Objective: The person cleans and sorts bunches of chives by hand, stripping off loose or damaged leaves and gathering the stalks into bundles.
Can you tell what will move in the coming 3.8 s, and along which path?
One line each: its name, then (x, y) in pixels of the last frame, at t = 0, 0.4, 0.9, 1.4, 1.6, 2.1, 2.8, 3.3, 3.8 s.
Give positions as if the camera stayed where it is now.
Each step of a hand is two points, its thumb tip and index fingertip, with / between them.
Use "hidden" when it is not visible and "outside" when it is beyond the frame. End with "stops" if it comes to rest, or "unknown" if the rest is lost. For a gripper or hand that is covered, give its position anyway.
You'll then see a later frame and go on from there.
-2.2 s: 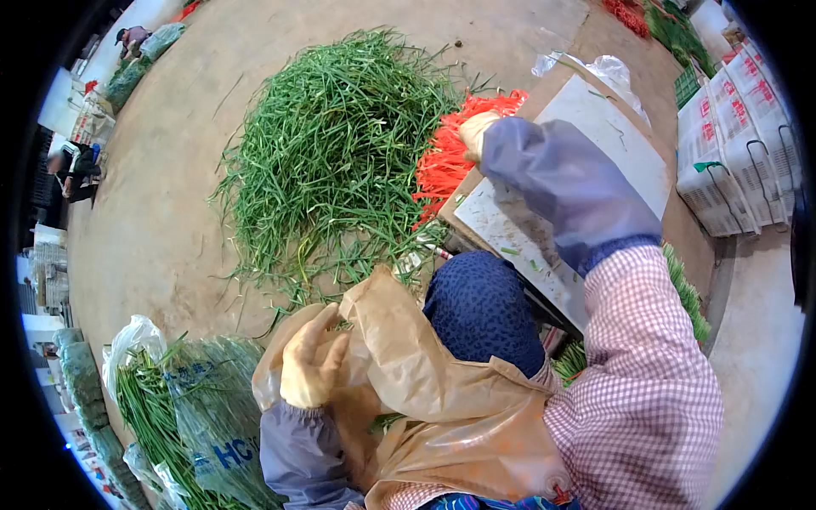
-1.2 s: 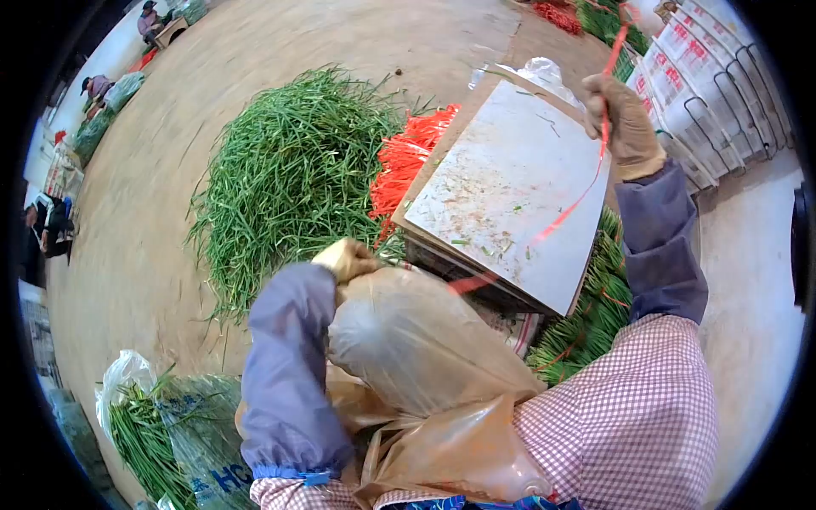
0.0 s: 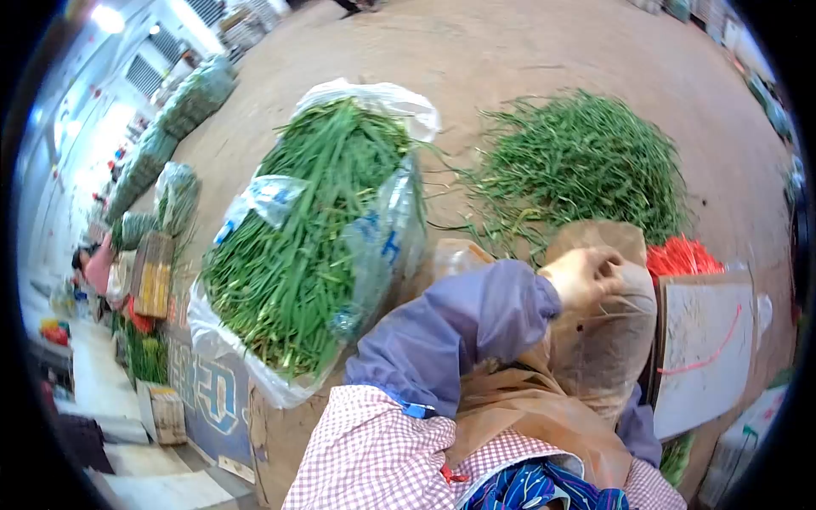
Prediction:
slim bunch of chives: hidden hidden (319, 136) (324, 126) (323, 129) (280, 134) (384, 87) (507, 246) (498, 317)
left hand: (615, 283)/(614, 266) (352, 408)/(379, 348) (352, 114)/(322, 102) (331, 132)/(317, 110) (326, 136)/(313, 116) (289, 113)/(285, 106) (318, 191)/(317, 148) (528, 273)/(501, 186) (496, 351)/(498, 341)
right hand: (639, 355)/(635, 347) (661, 255)/(659, 235) (412, 117)/(411, 107) (364, 82)/(368, 81) (371, 99)/(375, 96) (376, 60)/(379, 57) (425, 12)/(416, 15) (534, 188)/(527, 186) (542, 205)/(526, 208)

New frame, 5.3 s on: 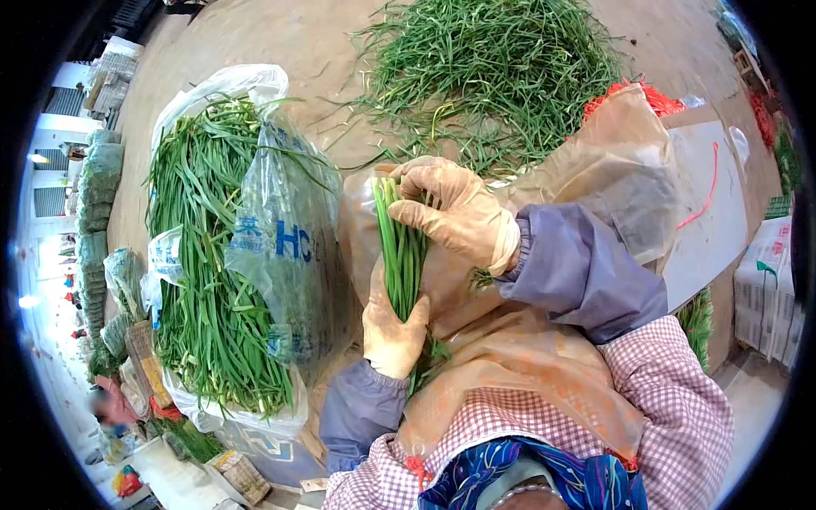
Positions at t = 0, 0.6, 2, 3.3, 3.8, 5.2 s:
slim bunch of chives: (404, 274) (387, 276) (407, 265) (423, 262) (423, 258) (662, 197)
left hand: (422, 298)/(387, 252) (390, 309)/(419, 257) (423, 307)/(432, 250) (446, 297)/(446, 282) (447, 289)/(443, 278) (616, 201)/(608, 154)
right hand: (395, 216)/(404, 204) (545, 60)/(550, 53) (509, 74)/(510, 63) (478, 166)/(477, 144) (538, 103)/(534, 82) (712, 170)/(695, 137)

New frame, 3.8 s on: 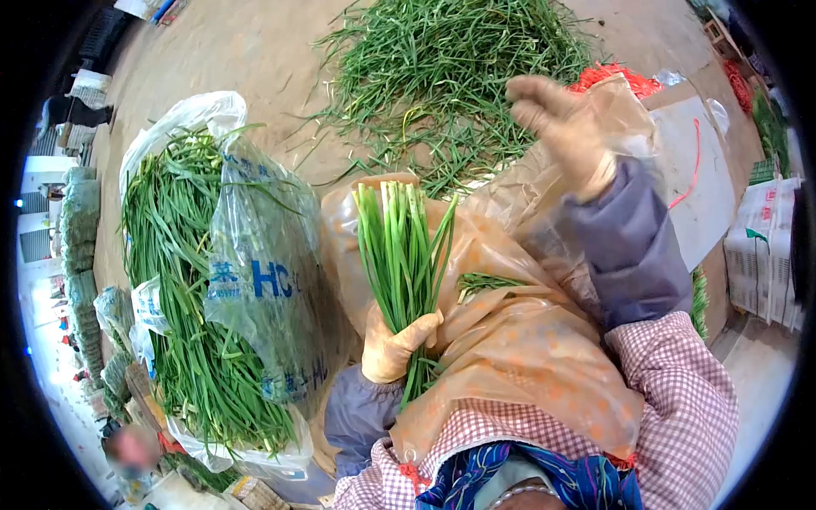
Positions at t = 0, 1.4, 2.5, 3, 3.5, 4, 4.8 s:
slim bunch of chives: (405, 283) (654, 203) (601, 198) (628, 207) (615, 190) (595, 223) (586, 206)
left hand: (433, 314)/(428, 300) (607, 216)/(596, 165) (284, 61)/(287, 40) (470, 129)/(467, 109) (605, 251)/(578, 228) outside (578, 190)/(563, 198)
right hand: (512, 107)/(505, 83) (706, 169)/(687, 134) (588, 215)/(571, 195) (674, 171)/(655, 151) (634, 157)/(618, 141) (602, 229)/(574, 211) (572, 198)/(562, 189)

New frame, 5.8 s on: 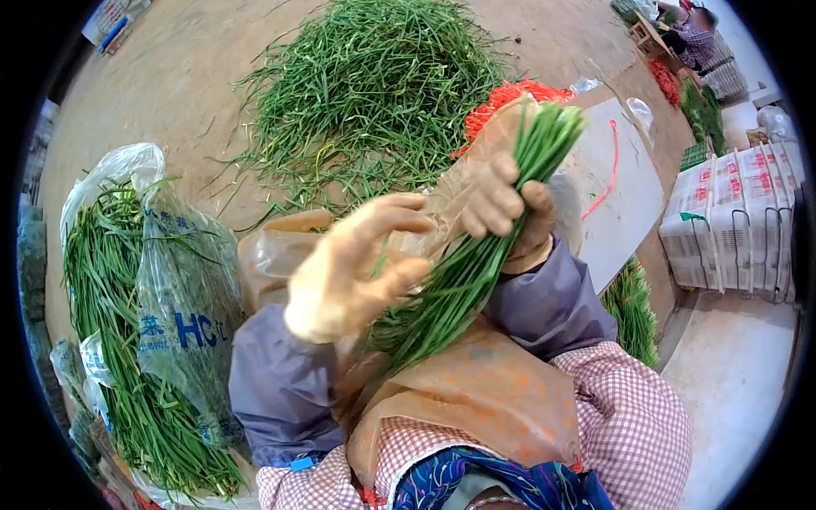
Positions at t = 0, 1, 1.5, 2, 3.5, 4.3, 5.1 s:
slim bunch of chives: (485, 249) (590, 237) (580, 235) (618, 252) hidden hidden hidden
left hand: (431, 271)/(427, 227) (494, 253)/(489, 241) (502, 312)/(507, 296) (533, 266)/(538, 229) (52, 350)/(44, 322) (88, 248)/(63, 231) (84, 263)/(78, 254)
right hand: (540, 186)/(512, 169) (678, 194)/(670, 185) (664, 183)/(655, 171) (696, 202)/(690, 187) (212, 142)/(207, 133) (53, 199)/(56, 191) (120, 203)/(124, 195)

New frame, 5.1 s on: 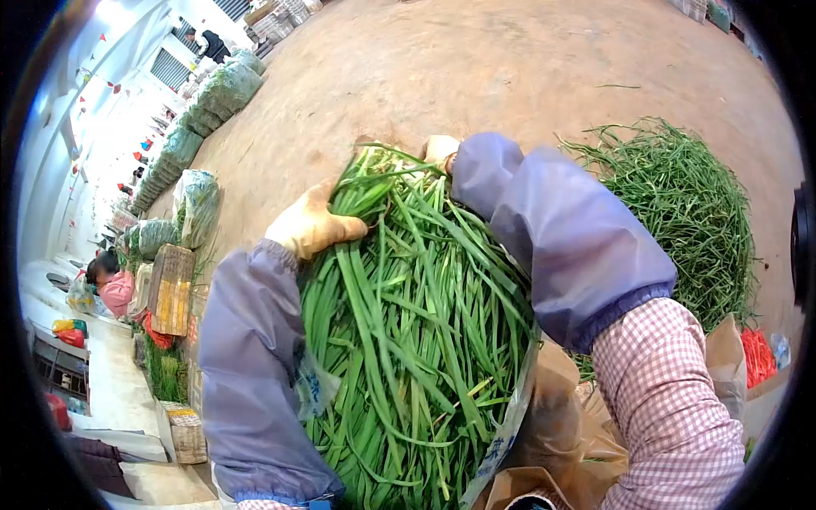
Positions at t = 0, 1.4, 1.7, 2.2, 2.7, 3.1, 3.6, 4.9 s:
thick bunch of chives: (338, 249) (299, 380) (281, 406) (320, 440) outside (739, 408) hidden (628, 403)
left hand: (363, 227)/(347, 193) (254, 297)/(290, 237) (299, 381)/(257, 286) (352, 419)/(286, 336) (265, 394)/(264, 360) (171, 388)/(152, 351) unknown
right hand: (416, 170)/(423, 165) (227, 302)/(244, 188) (297, 412)/(296, 155) (233, 428)/(214, 299) unknown

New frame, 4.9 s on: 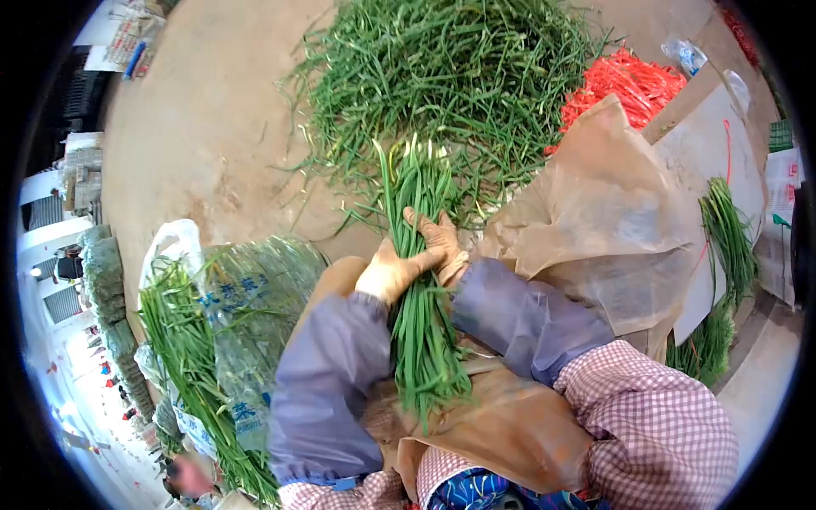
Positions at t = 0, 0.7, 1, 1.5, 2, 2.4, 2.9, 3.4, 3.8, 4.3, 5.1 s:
thick bunch of chives: (418, 274) (357, 403) (356, 417) (372, 419) (376, 413) (377, 410) (373, 409) (372, 414) (372, 413) (379, 410) (384, 424)
left hand: (438, 254)/(420, 243) (393, 453)/(386, 428) (391, 462)/(388, 442) (398, 466)/(398, 446) (403, 462)/(403, 435) (399, 462)/(403, 434) (388, 462)/(408, 435) (389, 465)/(408, 436) (389, 464)/(407, 428) (408, 462)/(410, 428) (420, 451)/(414, 436)
right hand: (408, 212)/(416, 206) (375, 274)/(364, 263) (375, 300)/(349, 252) (328, 258)/(322, 241) (392, 357)/(392, 328) (434, 222)/(424, 210) (432, 270)/(421, 279) (455, 284)/(456, 238) (403, 295)/(398, 280) (407, 346)/(400, 336) (404, 419)/(408, 401)

